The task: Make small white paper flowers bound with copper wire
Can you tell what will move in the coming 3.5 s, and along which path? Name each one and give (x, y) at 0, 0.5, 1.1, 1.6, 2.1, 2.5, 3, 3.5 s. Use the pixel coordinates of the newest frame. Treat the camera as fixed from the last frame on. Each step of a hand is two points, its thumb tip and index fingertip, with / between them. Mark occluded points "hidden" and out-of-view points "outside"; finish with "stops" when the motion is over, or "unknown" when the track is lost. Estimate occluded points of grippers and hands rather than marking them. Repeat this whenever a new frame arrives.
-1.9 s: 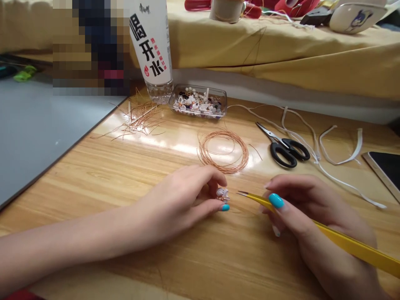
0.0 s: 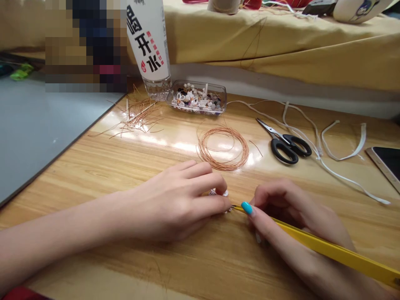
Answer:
yellow tweezers: (319, 245) (299, 255) (274, 253) (318, 244) (290, 262) (308, 254) (344, 159) (299, 192)
small white paper flower: (223, 199) (227, 206) (225, 209) (226, 210) (227, 200) (229, 190) (235, 95) hidden
left hand: (215, 208)/(228, 207) (217, 206)/(225, 205) (220, 208)/(224, 206) (221, 205)/(225, 207) (216, 209)/(225, 211) (201, 180)/(225, 175) (195, 179)/(199, 192) (196, 163)/(210, 157)
right hand: (249, 207)/(252, 213) (247, 217)/(246, 221) (238, 230)/(239, 243) (252, 207)/(257, 209) (247, 222)/(234, 226) (264, 210)/(250, 211) (261, 112)/(261, 105) (281, 149)/(272, 145)

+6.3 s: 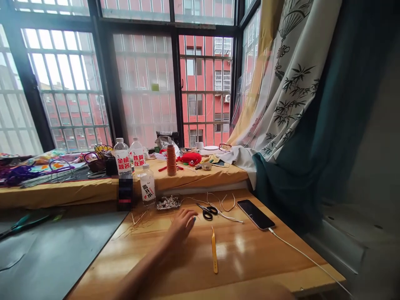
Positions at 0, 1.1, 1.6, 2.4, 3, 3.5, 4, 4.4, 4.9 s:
long white paper strip: hidden (192, 189) (175, 208) (188, 199) (193, 214) (192, 215) (198, 236) stops
left hand: (194, 220)/(198, 218) (186, 220)/(188, 215) (175, 207)/(175, 205) (179, 212)/(183, 204) (186, 215)/(191, 218) (187, 216)/(189, 224) (185, 212)/(189, 214) (181, 212)/(183, 213) (182, 213)/(182, 214)

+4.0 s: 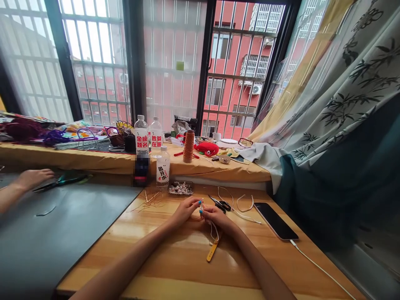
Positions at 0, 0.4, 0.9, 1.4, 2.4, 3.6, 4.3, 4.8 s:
long white paper strip: (211, 229) (210, 226) (208, 228) (207, 227) (210, 226) (206, 225) (204, 226) (203, 226)
right hand: (201, 211)/(202, 220) (200, 210)/(198, 216) (202, 207)/(200, 211) (199, 214)/(199, 216) (202, 208)/(201, 207) (203, 207)/(204, 209) (205, 207)/(203, 208) (203, 209)/(200, 211)

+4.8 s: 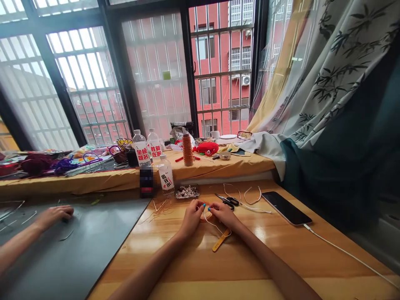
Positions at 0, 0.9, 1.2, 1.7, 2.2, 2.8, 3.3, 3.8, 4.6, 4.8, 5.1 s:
left hand: (204, 206)/(205, 207) (206, 210)/(208, 209) stops

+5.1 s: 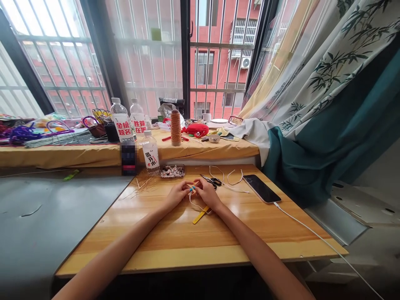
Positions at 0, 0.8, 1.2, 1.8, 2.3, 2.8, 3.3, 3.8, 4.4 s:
long white paper strip: (194, 205) (195, 203) (195, 203) (195, 203) (195, 203) (195, 203) (196, 202) (195, 202) (194, 196)

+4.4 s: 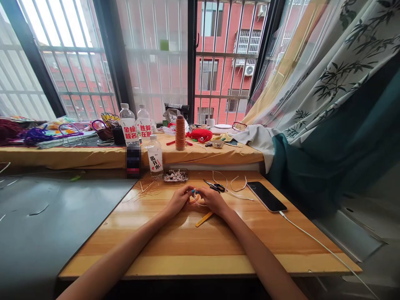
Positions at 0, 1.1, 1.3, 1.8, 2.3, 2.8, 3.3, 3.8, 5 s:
right hand: (199, 196)/(194, 193) (199, 194)/(198, 195) (199, 195)/(198, 196) (197, 196)/(196, 195) (198, 196)/(196, 192) (198, 195)/(198, 195) (201, 193)/(201, 194) (198, 193)/(199, 194) (203, 186)/(201, 188)

